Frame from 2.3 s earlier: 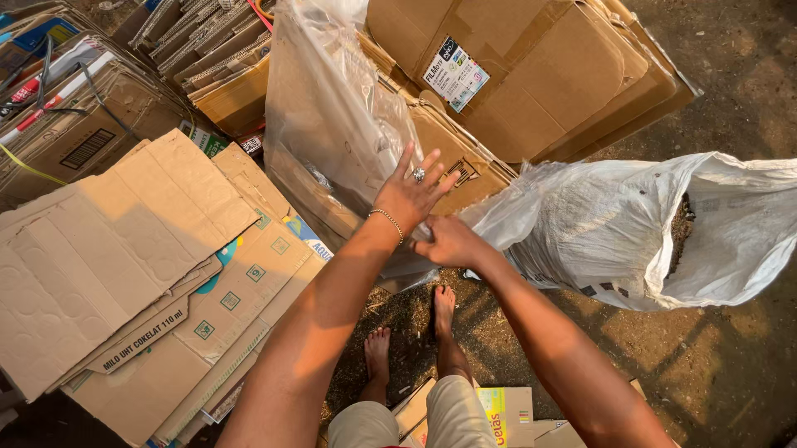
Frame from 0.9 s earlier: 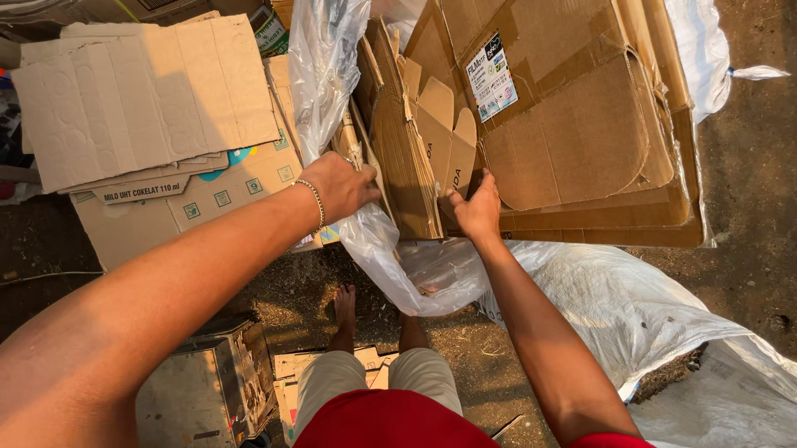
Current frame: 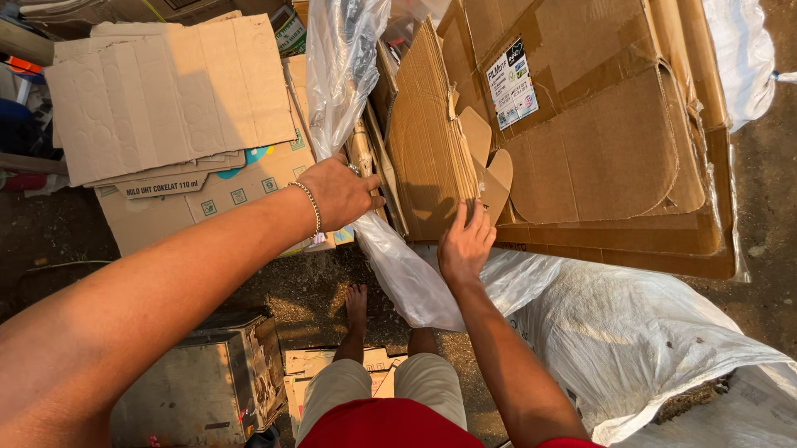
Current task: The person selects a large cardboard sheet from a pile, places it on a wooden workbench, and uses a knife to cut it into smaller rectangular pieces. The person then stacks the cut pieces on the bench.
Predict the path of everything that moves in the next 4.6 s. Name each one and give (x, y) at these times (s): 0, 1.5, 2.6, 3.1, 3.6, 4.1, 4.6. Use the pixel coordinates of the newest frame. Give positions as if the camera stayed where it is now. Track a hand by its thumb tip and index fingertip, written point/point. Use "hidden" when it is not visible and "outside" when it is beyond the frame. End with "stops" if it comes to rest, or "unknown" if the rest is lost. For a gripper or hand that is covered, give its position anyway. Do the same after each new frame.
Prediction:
large plain cardboard sheet: hidden hidden (775, 172) outside (784, 82) (584, 117) (584, 117)
clear plastic bag: (355, 174) (370, 145) (368, 147) (369, 134) (351, 136) (355, 138) (343, 141)
flattened ONDA box: (486, 168) (470, 178) (693, 84) (660, 80) (531, 81) (457, 54) (457, 54)
left hand: (349, 206)/(379, 203) (367, 234)/(372, 221) (360, 221)/(373, 209) (351, 213)/(369, 204) (346, 215)/(368, 207) (348, 211)/(370, 199) (337, 219)/(362, 213)
right hand: (450, 230)/(467, 199) (431, 235)/(438, 226) outside outside outside (714, 221)/(791, 227) (460, 208)/(484, 191)

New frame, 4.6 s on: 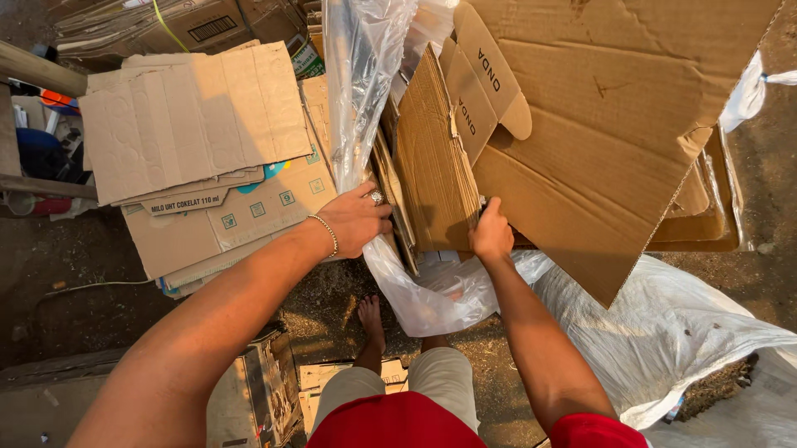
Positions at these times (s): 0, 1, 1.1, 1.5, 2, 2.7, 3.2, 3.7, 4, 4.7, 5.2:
clear plastic bag: (361, 168) (365, 164) (362, 164) (343, 175) (344, 177) (355, 174) (360, 158) (357, 156) (344, 159) (310, 152) (316, 166)
bundle of folded cardboard: (433, 156) (425, 156) (422, 154) (422, 154) (422, 154) (422, 154) (422, 154) (423, 198) (406, 195) (406, 174) (404, 199)
left hand: (360, 240)/(383, 233) (370, 246)/(384, 242) (363, 248)/(381, 243) (343, 258)/(367, 252) (353, 251)/(369, 248) (361, 258)/(373, 253) (370, 244)/(397, 237) (330, 279)/(324, 279) (283, 284)/(277, 286) (257, 260)/(262, 262) (257, 300)/(253, 303)
right hand: (471, 221)/(492, 204) (412, 126)/(411, 118) (394, 155)/(385, 135) (389, 211)/(401, 205) (406, 217)/(408, 217) (393, 252)/(404, 239) (419, 245)/(419, 235) (458, 246)/(478, 230) (476, 235)/(486, 203) (375, 109)/(393, 96) (368, 160)/(361, 135)

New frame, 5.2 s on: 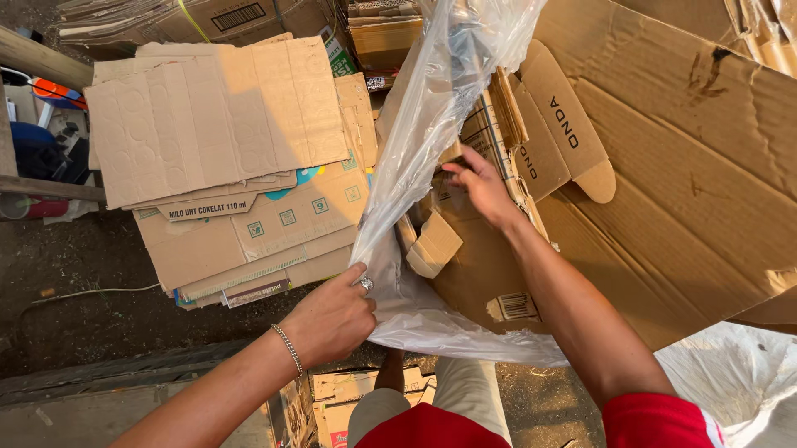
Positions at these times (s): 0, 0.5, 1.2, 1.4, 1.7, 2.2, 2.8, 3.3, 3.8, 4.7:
clear plastic bag: (405, 180) (390, 174) (314, 168) (313, 166) (330, 189) (316, 162) (373, 140) (365, 140) (288, 234) (288, 234)
flattened ONDA box: (557, 131) (557, 131) (557, 131) (557, 131) (557, 131) (557, 131) (557, 131) (557, 131) (557, 131) (448, 226)
bundle of folded cardboard: (492, 230) (492, 230) (492, 230) (492, 230) (555, 196) (542, 172) (486, 188) (459, 176) (445, 187) (384, 170)
small cardboard scrap: (432, 244) (426, 270) (454, 252) (524, 229) (787, 297) outside (477, 271) (415, 183) hidden hidden
left hand: (356, 326)/(350, 327) (354, 324)/(348, 328) (330, 312)/(328, 312) (347, 290)/(347, 294) (375, 297)/(373, 300) (304, 290)/(314, 292) (316, 297)/(324, 295) (295, 273)/(315, 232) (424, 244)/(407, 244) (405, 260)/(431, 221)
right hand: (452, 175)/(444, 148) (421, 258)/(422, 235) (396, 249)/(408, 241) (436, 240)/(453, 229) (593, 233)/(616, 222) (604, 239)/(641, 218) (407, 287)/(406, 270) (480, 227)/(511, 222) (471, 263)/(459, 254) (438, 258)/(420, 260)

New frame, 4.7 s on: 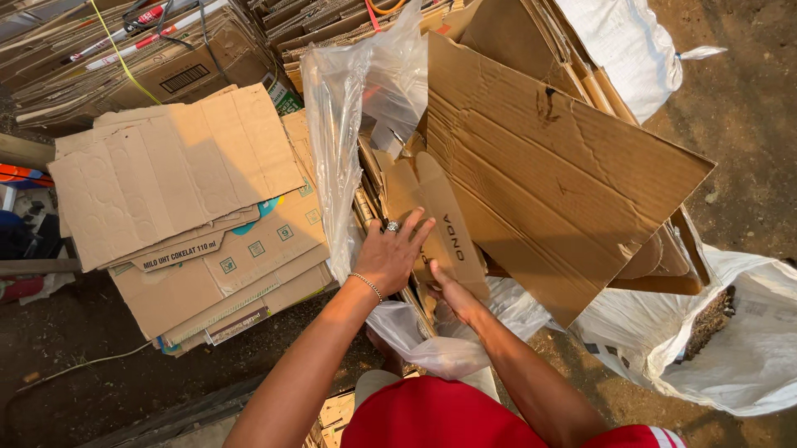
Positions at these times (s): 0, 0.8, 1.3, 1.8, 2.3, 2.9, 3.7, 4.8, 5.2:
large plain cardboard sheet: (554, 174) (554, 174) (530, 203) (527, 195) (557, 182) outside (160, 322) outside outside
flattened ONDA box: (436, 224) (407, 249) (410, 253) (394, 271) (388, 279) hidden hidden hidden hidden
bundle of folded cardboard: (374, 187) (353, 170) (341, 171) (354, 175) (358, 182) hidden hidden hidden hidden
left hand: (406, 257)/(422, 220) (384, 288)/(383, 289) (365, 309)/(366, 308) (382, 294)/(394, 284) (384, 284)/(389, 283) (443, 265)/(444, 222) (248, 320)/(202, 333) outside outside
right hand: (433, 254)/(418, 260) (440, 283)/(439, 260) (447, 267)/(464, 271) (454, 282)/(464, 270) (502, 264)/(503, 258) (672, 293)/(661, 278) (379, 195)/(381, 186) outside outside

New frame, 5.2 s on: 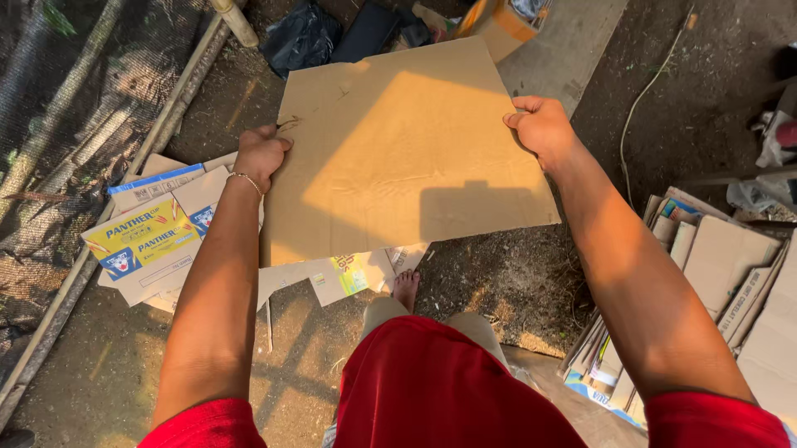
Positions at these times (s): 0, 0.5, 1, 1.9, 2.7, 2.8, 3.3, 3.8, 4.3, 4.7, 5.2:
large plain cardboard sheet: (401, 156) (356, 26) outside outside outside outside (675, 66) (633, 93) (611, 87) (646, 85) (644, 98)
left hand: (292, 137)/(285, 126) (286, 48)/(207, 20) outside outside outside outside outside outside/(640, 3) (622, 18)/(632, 19) (617, 20)/(636, 12) (613, 37)/(624, 41)
right hand: (507, 116)/(509, 105) (464, 5)/outside outside outside outside outside/(670, 16) (606, 89)/(601, 94) (582, 159)/(578, 159) (585, 164)/(581, 167) (538, 108)/(562, 145) (544, 150)/(544, 187)

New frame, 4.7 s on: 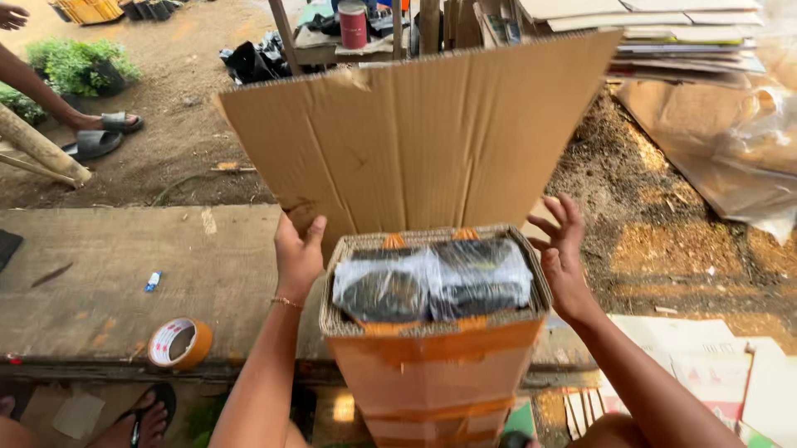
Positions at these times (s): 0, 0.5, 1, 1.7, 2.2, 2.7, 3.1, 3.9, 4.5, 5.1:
large plain cardboard sheet: (417, 143) (446, 133) (478, 155) (541, 141) (536, 134) (507, 123) (496, 122) (510, 137) stops
knife: (546, 318) (546, 318) (546, 318) (546, 318) (540, 311) (553, 324) (559, 319) (715, 66) (670, 49) (654, 49)
left hand: (320, 218)/(304, 199) (354, 208)/(348, 197) (289, 164)/(279, 146) (570, 67)/(553, 31) (583, 66)/(581, 21) (574, 41)/(537, 15) (567, 46)/(536, 19) (601, 65)/(580, 36) (611, 41)/(573, 49) (612, 39)/(573, 50)
right hand: (553, 245)/(564, 195) (562, 223)/(620, 198) (618, 216)/(618, 198) (606, 236)/(655, 232) (545, 318)/(549, 308) (568, 336)/(574, 328) (569, 337)/(572, 330) (682, 103)/(655, 144) (648, 86)/(651, 121) (631, 87)/(642, 117)

